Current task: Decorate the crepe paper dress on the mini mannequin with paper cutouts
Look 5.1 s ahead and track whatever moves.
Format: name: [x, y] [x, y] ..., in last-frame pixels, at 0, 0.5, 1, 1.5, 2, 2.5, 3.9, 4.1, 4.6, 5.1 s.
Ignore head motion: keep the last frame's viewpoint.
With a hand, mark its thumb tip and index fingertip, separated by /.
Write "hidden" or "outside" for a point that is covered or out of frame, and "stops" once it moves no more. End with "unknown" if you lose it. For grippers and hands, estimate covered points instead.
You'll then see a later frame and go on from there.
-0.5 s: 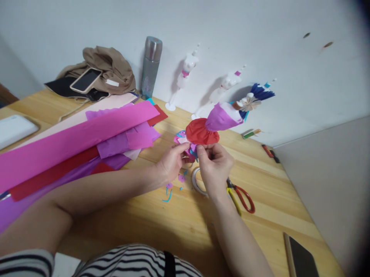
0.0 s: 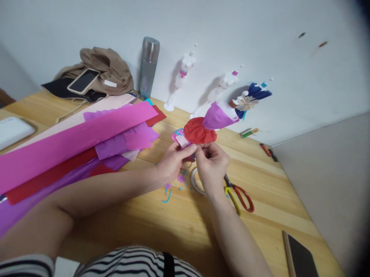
left hand: [199, 144]/[194, 143] [195, 141]/[189, 144] [196, 141]/[190, 143] [193, 140]/[190, 141] [193, 141]/[190, 141] [193, 141]/[191, 140] [194, 142]/[192, 144] [194, 141]/[192, 144] [194, 143]/[190, 144] [196, 150]/[193, 146]
right hand: [195, 144]/[196, 151] [196, 144]/[196, 150] [195, 143]/[196, 150] [195, 146]/[194, 150] [195, 147]/[193, 151] [197, 145]/[196, 151] [195, 146]/[197, 151] [197, 147]/[199, 150] [196, 153]/[190, 148] [197, 152]/[192, 148]

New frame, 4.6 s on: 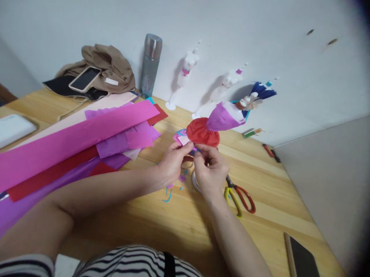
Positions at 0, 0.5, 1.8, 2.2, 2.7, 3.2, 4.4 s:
left hand: [196, 142]/[192, 143] [198, 150]/[195, 145] [198, 144]/[194, 143] [197, 142]/[192, 143] [195, 140]/[193, 143] [189, 139]/[190, 143] [204, 153]/[202, 145]
right hand: [198, 153]/[192, 147] [199, 152]/[194, 147] [202, 151]/[197, 146] [197, 156]/[190, 153] [212, 156]/[206, 153] [219, 154]/[215, 151] [221, 152]/[218, 149]

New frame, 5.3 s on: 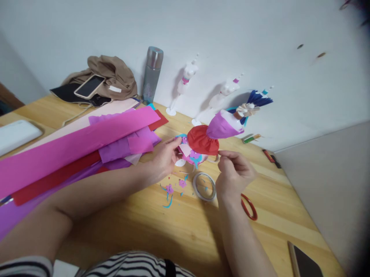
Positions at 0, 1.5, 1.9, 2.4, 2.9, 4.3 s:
left hand: [182, 135]/[183, 138] [197, 150]/[192, 149] [193, 144]/[188, 146] [186, 137]/[188, 143] [193, 143]/[192, 145] [182, 135]/[185, 140]
right hand: [221, 156]/[219, 153] [222, 155]/[218, 154] [220, 155]/[217, 154] [216, 140]/[215, 132] [204, 132]/[207, 125] [200, 132]/[206, 122]

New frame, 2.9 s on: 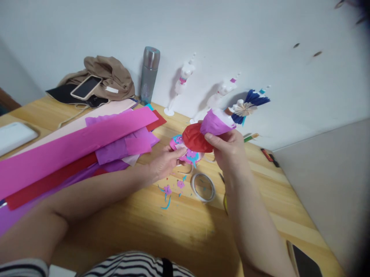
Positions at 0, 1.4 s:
left hand: [190, 144]/[189, 146] [180, 135]/[182, 141]

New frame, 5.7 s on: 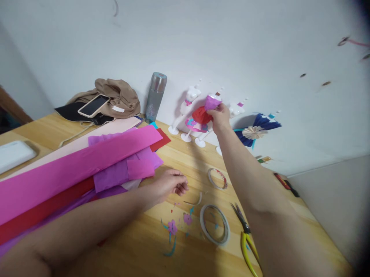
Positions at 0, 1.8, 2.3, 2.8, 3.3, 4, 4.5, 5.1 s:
mini mannequin in purple, red and pink crepe paper dress: hidden [202, 116] [202, 116] [202, 116] [202, 116] [212, 121] [227, 131] [258, 152]

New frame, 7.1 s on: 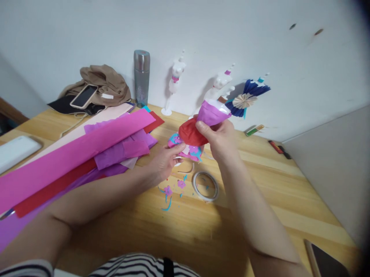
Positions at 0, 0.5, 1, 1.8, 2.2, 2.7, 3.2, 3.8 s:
left hand: [189, 142]/[184, 144] [194, 145]/[190, 146] [195, 141]/[191, 140] [197, 139]/[191, 145] [195, 140]/[193, 143] [195, 141]/[194, 144] unknown
right hand: [195, 120]/[197, 120] [194, 122]/[195, 122] [215, 130]/[211, 131] [202, 158]/[202, 152] [198, 157]/[194, 156] [199, 158]/[194, 155] [201, 155]/[196, 155] [200, 153]/[198, 158]

